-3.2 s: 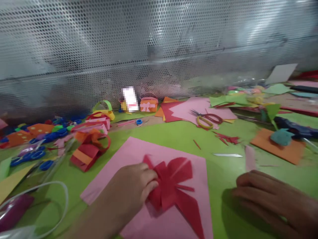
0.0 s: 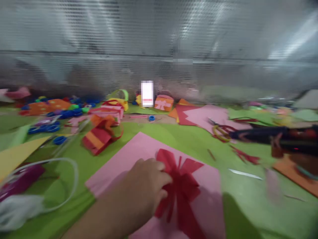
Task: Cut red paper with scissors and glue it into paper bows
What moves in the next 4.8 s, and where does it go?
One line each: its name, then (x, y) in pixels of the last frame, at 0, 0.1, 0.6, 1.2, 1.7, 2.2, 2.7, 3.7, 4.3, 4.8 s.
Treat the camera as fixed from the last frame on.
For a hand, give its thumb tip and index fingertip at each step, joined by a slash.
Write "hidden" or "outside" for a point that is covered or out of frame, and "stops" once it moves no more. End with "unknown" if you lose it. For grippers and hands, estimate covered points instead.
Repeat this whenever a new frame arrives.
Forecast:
red paper bow: hidden hidden (178, 179) (174, 182) (174, 185) (176, 182) (178, 178) stops

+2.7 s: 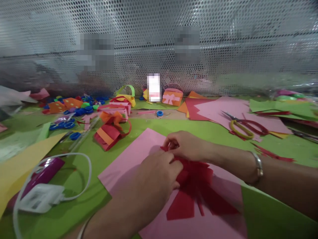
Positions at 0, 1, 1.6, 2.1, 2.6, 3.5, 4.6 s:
left hand: (179, 181)/(178, 176) (175, 182)/(181, 180) (172, 185)/(180, 184) (175, 184)/(179, 184) (174, 186)/(181, 189) (172, 187)/(181, 189) (175, 188)/(182, 190)
right hand: (169, 154)/(165, 151) (168, 157)/(164, 159) (176, 157)/(171, 161) (188, 161)/(186, 165) (192, 163)/(191, 171) (197, 163)/(190, 173) (180, 163)/(177, 167)

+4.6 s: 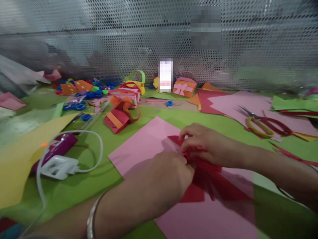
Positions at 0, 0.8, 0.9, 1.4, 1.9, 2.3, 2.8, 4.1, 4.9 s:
left hand: (181, 175)/(187, 177) (177, 173)/(184, 175) (177, 174)/(182, 178) (188, 173)/(185, 180) (194, 180)/(187, 179) (191, 181)/(190, 176) (192, 179)/(192, 173) (185, 176)/(196, 160) (179, 160)/(197, 146)
right hand: (188, 152)/(184, 156) (211, 149)/(194, 154) (208, 148)/(193, 153) (206, 154)/(198, 161) (207, 152)/(202, 158) (205, 154)/(195, 157) (218, 151)/(200, 156) (213, 157)/(205, 168) (215, 164)/(205, 172)

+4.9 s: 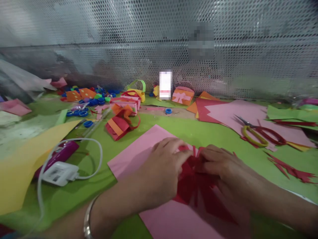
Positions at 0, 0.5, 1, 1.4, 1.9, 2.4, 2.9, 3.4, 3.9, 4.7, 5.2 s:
red paper bow: (195, 174) (195, 170) (199, 171) (199, 171) (200, 172) (195, 169) (194, 167) (194, 166) (194, 169) (192, 166) (193, 171)
left hand: (176, 168)/(193, 154) (167, 152)/(176, 139) (167, 154)/(176, 149) (167, 153)/(175, 149) (176, 147)/(169, 161) (191, 191)/(195, 163) (187, 188)/(189, 152) (182, 187)/(190, 158) (187, 192)/(190, 164) (187, 189)/(192, 165) (189, 168)/(180, 158)
right hand: (212, 172)/(202, 181) (208, 168)/(199, 172) (212, 141)/(216, 149) (216, 141)/(204, 139) (207, 145)/(205, 156) (197, 194)/(197, 200) (191, 196)/(191, 200) (194, 191)/(193, 196) (205, 163)/(201, 170) (202, 191)/(188, 195) (212, 164)/(202, 166)

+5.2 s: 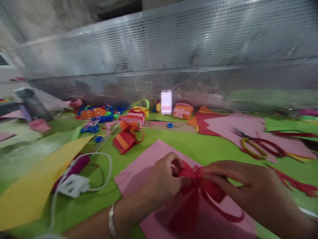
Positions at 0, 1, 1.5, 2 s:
red paper bow: (196, 182) (200, 179) (196, 177) (192, 171)
left hand: (193, 180)/(184, 170) (196, 186)/(194, 182) (196, 180)/(192, 175) (196, 171)/(190, 164)
right hand: (212, 174)/(204, 177) (203, 164)/(202, 169) (209, 163)/(203, 156) (196, 176)/(188, 161)

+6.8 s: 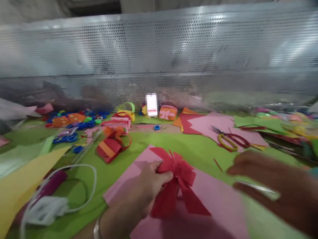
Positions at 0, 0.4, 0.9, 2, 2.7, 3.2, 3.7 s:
red paper bow: (176, 176) (178, 180) (180, 178) (180, 179) (174, 170) (175, 172) (176, 174)
left hand: (179, 175)/(175, 169) (177, 179)/(178, 171) (176, 184)/(180, 181) (182, 181)/(179, 179) (174, 169)/(172, 165) (171, 174)/(172, 163) unknown
right hand: (223, 183)/(219, 184) (190, 195)/(185, 200) (185, 169)/(186, 178) (185, 167)/(185, 173) (174, 181)/(176, 184) (175, 179)/(175, 180) (184, 165)/(183, 165)

